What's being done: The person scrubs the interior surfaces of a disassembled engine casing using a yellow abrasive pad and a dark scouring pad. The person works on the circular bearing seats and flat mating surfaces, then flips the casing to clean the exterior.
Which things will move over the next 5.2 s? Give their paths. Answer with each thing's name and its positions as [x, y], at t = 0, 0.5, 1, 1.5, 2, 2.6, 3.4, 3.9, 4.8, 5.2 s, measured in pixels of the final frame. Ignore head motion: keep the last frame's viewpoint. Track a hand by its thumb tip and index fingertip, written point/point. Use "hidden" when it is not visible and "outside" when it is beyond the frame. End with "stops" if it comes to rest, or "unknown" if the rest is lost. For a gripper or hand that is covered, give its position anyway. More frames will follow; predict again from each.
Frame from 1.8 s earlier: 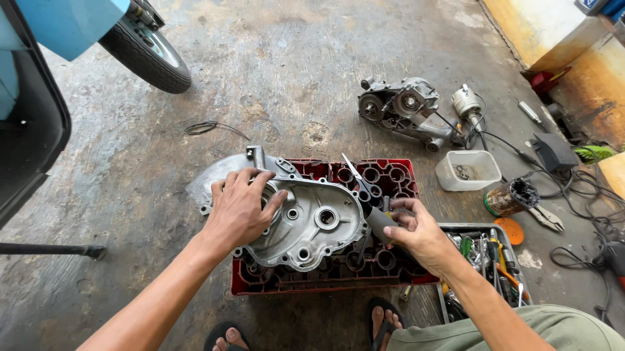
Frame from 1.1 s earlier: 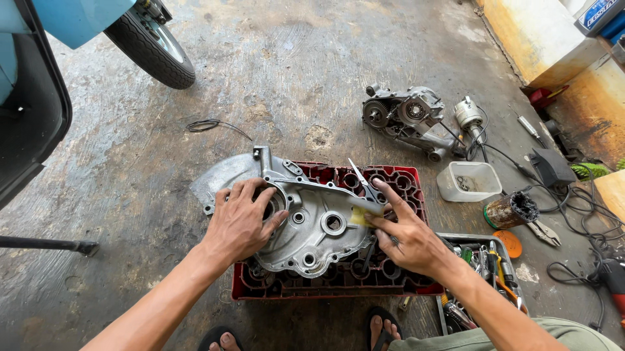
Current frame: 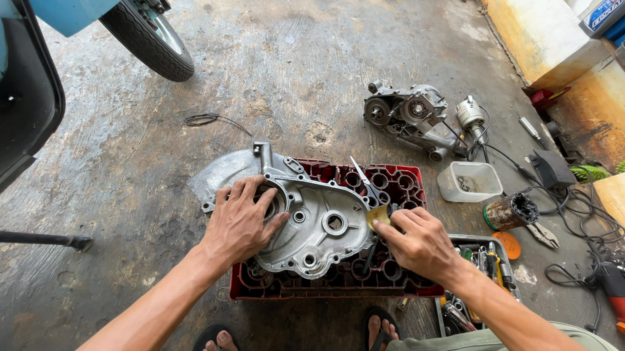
left hand: [283, 215]/[273, 193] [284, 212]/[276, 194] [283, 212]/[281, 186] [368, 226]/[360, 222] [364, 228]/[353, 225] [365, 222]/[350, 224] [311, 189]/[298, 167] [305, 208]/[294, 172] stops
right hand: [385, 230]/[375, 224] [389, 240]/[372, 232] [393, 234]/[372, 233] [393, 238]/[375, 229] [380, 233]/[397, 191] [368, 225]/[369, 215] [365, 220]/[368, 210] [365, 227]/[369, 220] [366, 224]/[370, 214] [369, 235]/[367, 223]

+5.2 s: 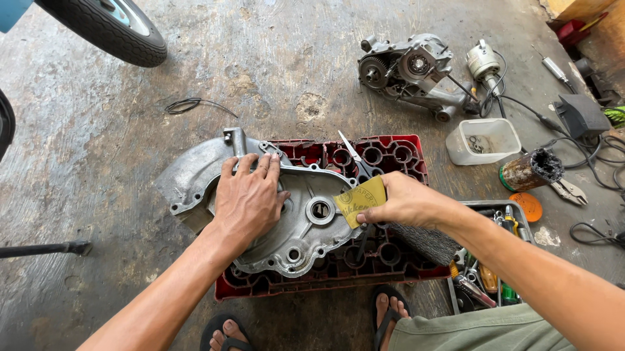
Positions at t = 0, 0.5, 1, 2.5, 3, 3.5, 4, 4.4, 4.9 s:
yellow sandpaper piece: [360, 201] [351, 204] [408, 185] [383, 227] [383, 235] [381, 243] [383, 236] [391, 230] [385, 220]
left hand: [285, 194]/[273, 157] [286, 195]/[273, 158] [344, 224]/[342, 212] [345, 238]/[342, 230] [363, 251]/[361, 256] [356, 253]/[351, 260] [362, 253]/[359, 264] [371, 250]/[363, 254] [321, 218]/[306, 223]
right hand: [358, 221]/[357, 206] [360, 223]/[352, 202] [412, 196]/[412, 184] [365, 222]/[367, 216] [367, 223]/[379, 229] [370, 219]/[385, 232] [369, 214]/[386, 224] [372, 221]/[379, 218] [368, 223]/[373, 214]

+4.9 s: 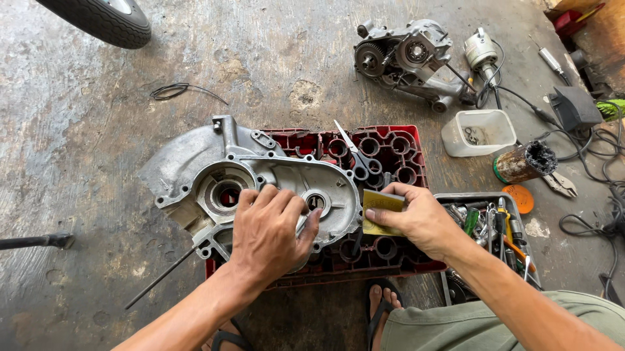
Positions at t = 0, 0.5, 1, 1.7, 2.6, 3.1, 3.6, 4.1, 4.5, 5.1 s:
yellow sandpaper piece: [383, 214] [381, 211] [381, 212] [410, 181] [356, 241] [354, 239] [361, 242] [356, 242] [353, 240] [361, 239]
left hand: [317, 212]/[301, 216] [301, 209]/[289, 191] [298, 208]/[290, 192] [299, 206]/[291, 191] [334, 221]/[335, 209] [340, 214]/[329, 218] [337, 227]/[329, 234] [334, 226]/[327, 232] [332, 219]/[328, 227] [339, 229]/[333, 233]
right hand: [365, 217]/[370, 208] [364, 214]/[370, 206] [367, 212]/[371, 204] [399, 184]/[400, 171] [369, 262]/[356, 236] [377, 247]/[361, 229] [397, 232]/[370, 225] [383, 236]/[361, 233] [373, 241]/[352, 229] [376, 237]/[360, 229]

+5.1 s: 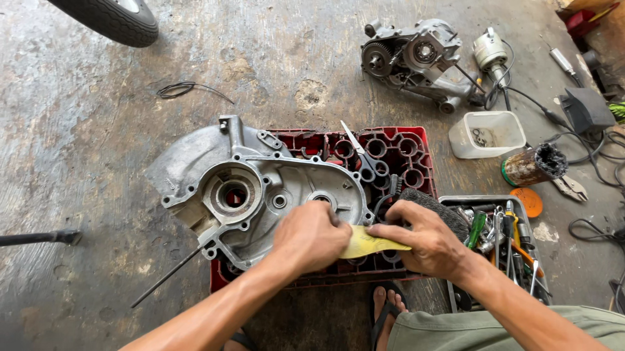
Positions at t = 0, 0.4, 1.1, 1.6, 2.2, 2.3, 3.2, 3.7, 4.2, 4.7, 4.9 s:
yellow sandpaper piece: [369, 242] [397, 231] [387, 215] [390, 214] [388, 218] [388, 218] [388, 212] [387, 212] [382, 208] [381, 209] [377, 206]
left hand: [347, 232]/[340, 236] [353, 223]/[338, 241] [321, 175]/[314, 194] [318, 178]/[310, 195] [316, 180]/[311, 195] [316, 181]/[311, 195] [318, 183]/[312, 198] [318, 183]/[312, 197] [313, 194]/[310, 206] stops
right hand: [384, 241]/[368, 232] [420, 218]/[402, 218] [382, 237]/[374, 218] [380, 245]/[375, 220] [381, 246]/[375, 223] [381, 246]/[376, 224] [386, 243]/[376, 216] [389, 249]/[376, 216] [387, 239]/[370, 219] stops

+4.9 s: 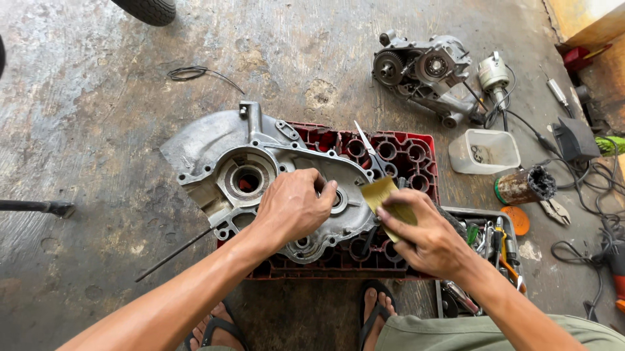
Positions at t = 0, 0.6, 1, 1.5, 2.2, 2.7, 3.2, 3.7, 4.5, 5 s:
yellow sandpaper piece: [387, 205] [389, 202] [375, 198] [376, 198] [370, 200] [369, 201] [368, 202] [379, 192] [363, 237] [364, 241]
left hand: [330, 185]/[323, 199] [366, 198]/[359, 192] [352, 215]/[346, 208] [360, 211]/[350, 202] [359, 222]/[346, 217] [363, 226]/[340, 222] [362, 227]/[340, 230] [370, 221]/[350, 211] [358, 215]/[349, 220] [360, 218]/[348, 223]
right hand: [395, 236]/[377, 215] [403, 223]/[381, 211] [381, 206]/[381, 192] [383, 206]/[380, 195] [379, 206]/[378, 203] [381, 201]/[377, 198] [382, 202]/[379, 199] [393, 199]/[390, 194] [378, 235]/[382, 260] [381, 239]/[391, 263]

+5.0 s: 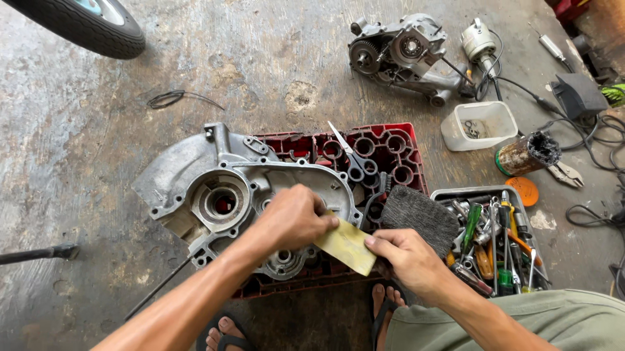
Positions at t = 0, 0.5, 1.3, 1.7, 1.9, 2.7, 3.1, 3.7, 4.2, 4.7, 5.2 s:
yellow sandpaper piece: [347, 245] [347, 250] [336, 254] [341, 243] [340, 243] [333, 239] [325, 237] [327, 240] [334, 232] [325, 235] [317, 231]
left hand: [338, 223]/[328, 230] [339, 229]/[326, 236] [330, 229]/[319, 231] [332, 222]/[323, 227] [331, 219]/[321, 225] [324, 218]/[318, 220] [312, 181]/[301, 191] [239, 173]/[214, 156] [241, 175]/[212, 158] [243, 175]/[212, 165] [245, 176]/[214, 167]
right hand: [366, 240]/[379, 263] [366, 245]/[372, 269] [359, 249]/[361, 274] [357, 253]/[370, 232] [332, 300]/[346, 233] [355, 258]/[344, 228] [348, 258]/[342, 232] [353, 257]/[346, 236] [344, 248]/[343, 222] [341, 261]/[318, 239] [324, 270]/[313, 249]

